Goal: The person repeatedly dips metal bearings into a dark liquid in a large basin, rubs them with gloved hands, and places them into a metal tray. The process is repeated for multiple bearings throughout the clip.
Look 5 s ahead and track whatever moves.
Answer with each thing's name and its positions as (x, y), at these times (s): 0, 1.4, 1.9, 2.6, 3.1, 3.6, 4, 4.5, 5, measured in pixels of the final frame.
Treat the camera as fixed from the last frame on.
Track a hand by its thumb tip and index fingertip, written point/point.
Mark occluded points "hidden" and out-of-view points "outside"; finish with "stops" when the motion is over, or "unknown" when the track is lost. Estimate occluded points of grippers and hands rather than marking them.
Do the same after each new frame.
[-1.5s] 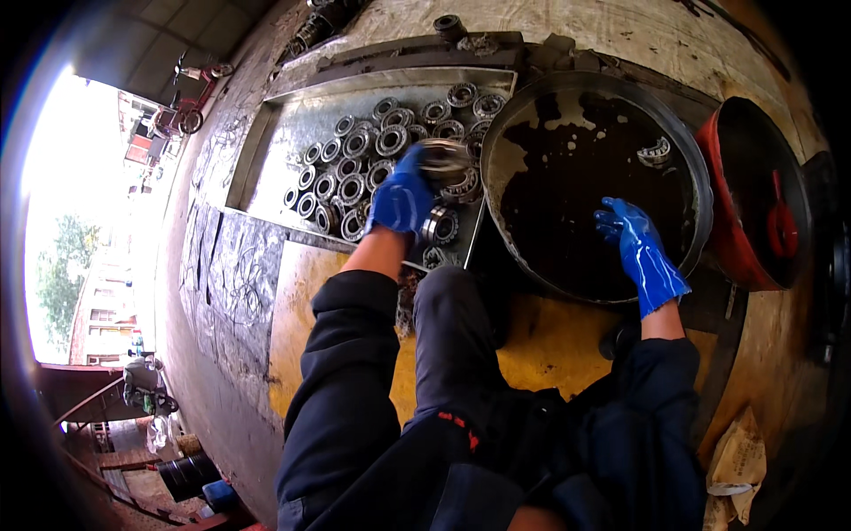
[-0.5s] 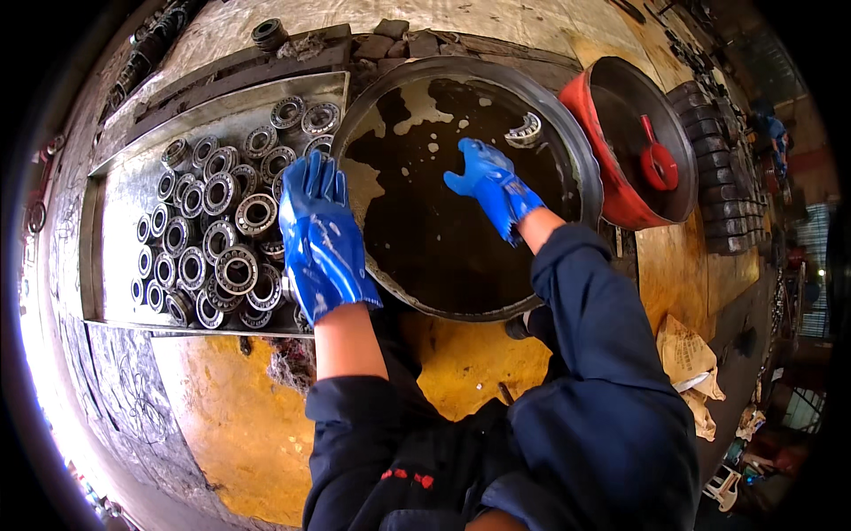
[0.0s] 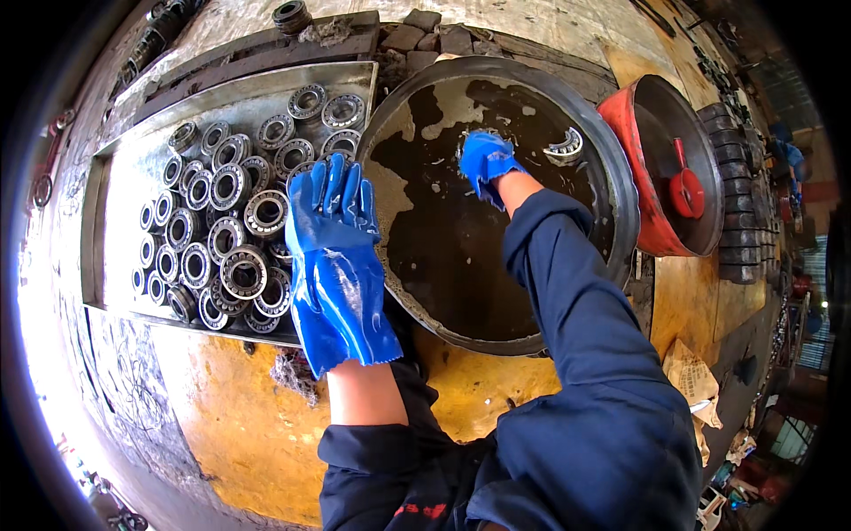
steel roller bearing: hidden hidden hidden (466, 174) (502, 273) (502, 280) (500, 268) (499, 272) (524, 285)
right hand: (468, 170)/(470, 157) (431, 132)/(433, 122) (454, 126)/(453, 116) (466, 182)/(472, 183) (516, 266)/(493, 257) (491, 292)/(504, 278) (489, 281)/(502, 269) (494, 280)/(505, 269) (524, 273)/(530, 269)

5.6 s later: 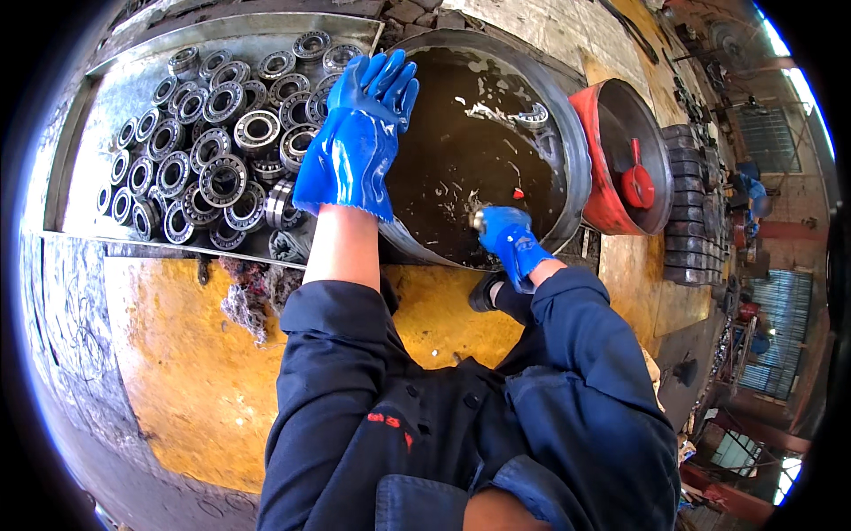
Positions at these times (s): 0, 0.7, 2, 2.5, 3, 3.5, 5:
left hand: (366, 58)/(390, 54) (359, 59)/(386, 53) (367, 48)/(395, 46) (379, 47)/(410, 45) (384, 41)/(418, 42) (490, 168)/(454, 133) (456, 195)/(429, 165)
right hand: (486, 234)/(487, 227) (485, 235)/(486, 228) (480, 225)/(480, 221) (479, 225)/(482, 223) (486, 229)/(490, 225) (477, 224)/(481, 217) (471, 215)/(475, 208)

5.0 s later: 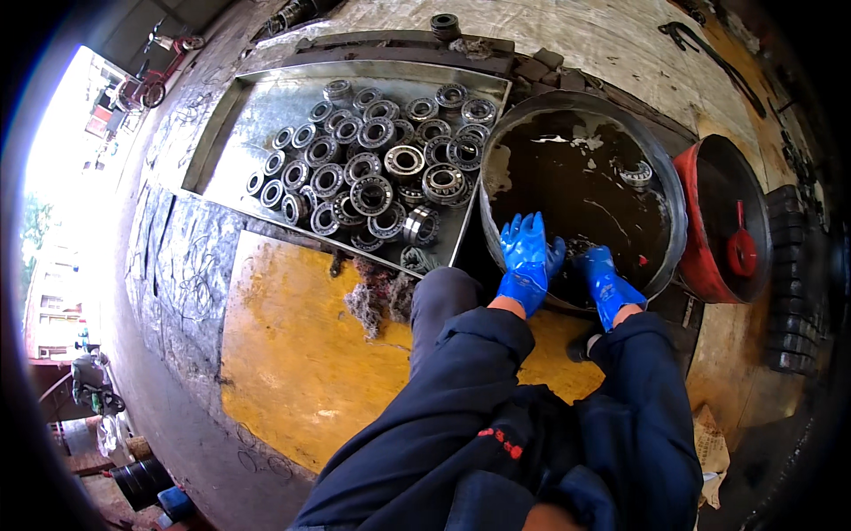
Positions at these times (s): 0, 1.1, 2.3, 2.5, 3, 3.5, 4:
left hand: (548, 242)/(527, 215) (531, 241)/(514, 217) (530, 243)/(513, 220) (524, 238)/(507, 216) (531, 239)/(515, 216) (530, 238)/(514, 216) (523, 237)/(506, 214)
right hand: (568, 265)/(572, 260) (570, 278)/(570, 274) (563, 267)/(566, 266) (561, 263)/(568, 259) (565, 269)/(567, 265) (560, 279)/(563, 268) (550, 269)/(554, 261)

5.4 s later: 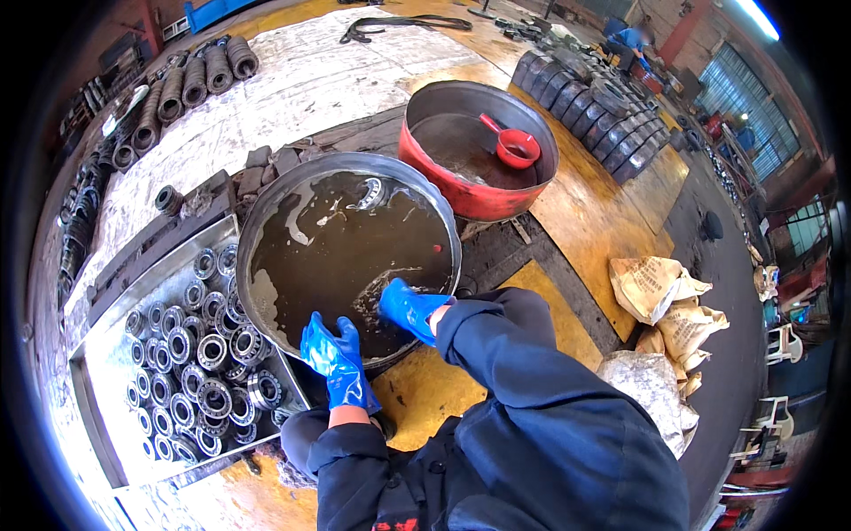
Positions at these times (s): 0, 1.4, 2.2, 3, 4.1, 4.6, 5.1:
right hand: (391, 318)/(386, 311) (402, 310)/(400, 301) (402, 306)/(405, 298) (399, 306)/(399, 298) (396, 308)/(395, 300) (393, 311)/(389, 302) (397, 310)/(398, 302)

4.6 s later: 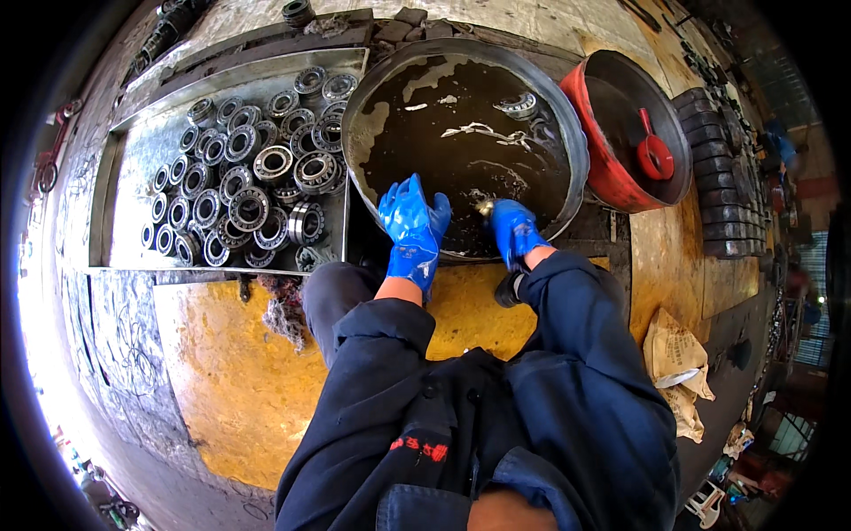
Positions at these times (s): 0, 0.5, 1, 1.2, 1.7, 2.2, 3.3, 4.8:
steel roller bearing: (485, 207) (480, 211) (476, 210) (473, 210) (465, 212) (457, 213) (491, 206) (496, 203)
left hand: (438, 195)/(414, 176) (441, 194)/(417, 175) (435, 196)/(412, 177) (427, 198)/(405, 181) (422, 200)/(399, 181) (410, 201)/(386, 182) (434, 196)/(413, 179) (440, 195)/(422, 176)
right hand: (482, 220)/(482, 209) (485, 222)/(489, 216) (483, 219)/(486, 217) (481, 216)/(486, 217) (474, 229)/(478, 222) (465, 223)/(465, 218) (483, 217)/(493, 217) (489, 214)/(484, 211)

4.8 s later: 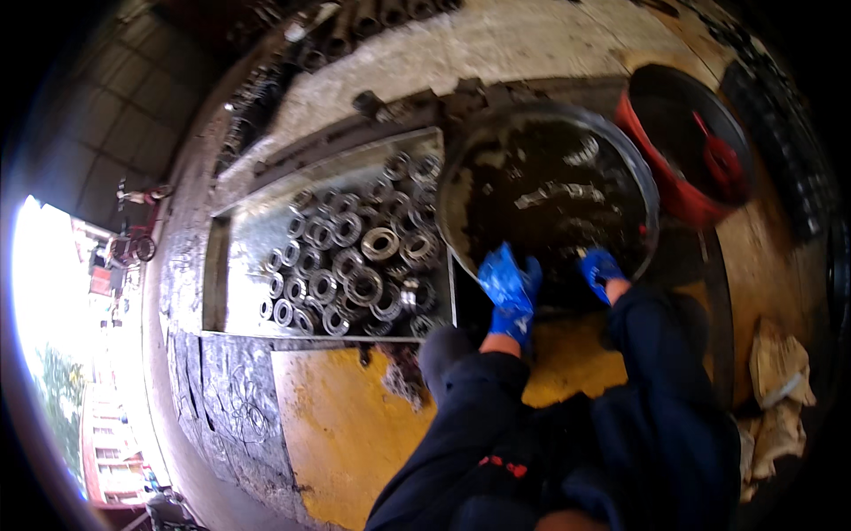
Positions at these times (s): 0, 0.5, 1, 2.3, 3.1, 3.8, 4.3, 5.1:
steel roller bearing: (584, 254) (580, 255) (580, 256) hidden (558, 267) (565, 247) (570, 228) (559, 209)
left hand: (528, 258)/(510, 244) (528, 259)/(506, 245) (528, 259)/(506, 245) (524, 262)/(500, 248) (526, 261)/(503, 247) (527, 259)/(506, 245) (520, 262)/(500, 247) (512, 229)/(512, 227)
right hand: (580, 265)/(575, 264) (584, 268)/(582, 263) (578, 264)/(579, 263) (558, 273)/(560, 266) (565, 272)/(566, 270) (547, 263)/(544, 250) (592, 228)/(592, 238) (581, 214)/(581, 206)

